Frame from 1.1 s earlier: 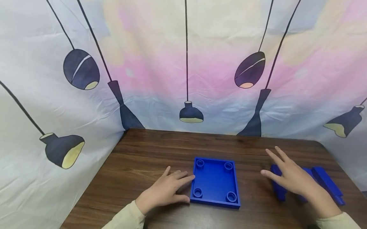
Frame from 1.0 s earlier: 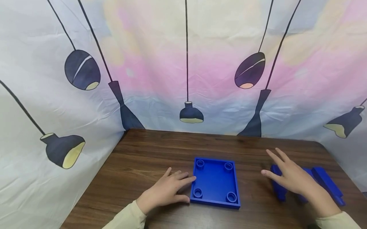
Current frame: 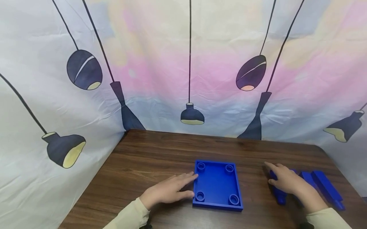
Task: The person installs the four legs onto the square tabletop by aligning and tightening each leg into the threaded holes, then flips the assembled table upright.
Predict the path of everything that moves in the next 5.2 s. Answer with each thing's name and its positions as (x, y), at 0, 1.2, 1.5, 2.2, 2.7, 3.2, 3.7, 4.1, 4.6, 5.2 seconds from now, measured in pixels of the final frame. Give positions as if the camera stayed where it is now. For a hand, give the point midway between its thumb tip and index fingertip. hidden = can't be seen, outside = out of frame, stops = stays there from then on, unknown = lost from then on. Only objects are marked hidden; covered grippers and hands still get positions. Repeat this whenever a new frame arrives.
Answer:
blue square table leg: (279, 185) (252, 162) (243, 158) (232, 153) (226, 153) (221, 153) (213, 154) (208, 155) (203, 156) (202, 158)
left hand: (192, 186) (193, 179) stops
right hand: (263, 173) (243, 153) (236, 149) (225, 145) (219, 145) (215, 145) (208, 146) (203, 147) (199, 150) (198, 152)

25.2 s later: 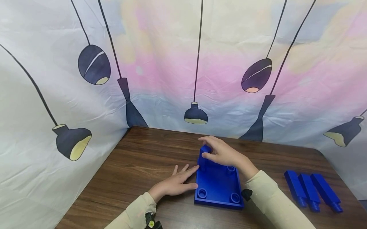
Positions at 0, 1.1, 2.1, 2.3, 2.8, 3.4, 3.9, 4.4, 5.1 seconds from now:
right hand: (196, 148) (197, 148) (196, 148) (196, 147) (195, 148) (195, 149) (204, 144) (237, 146) (266, 158)

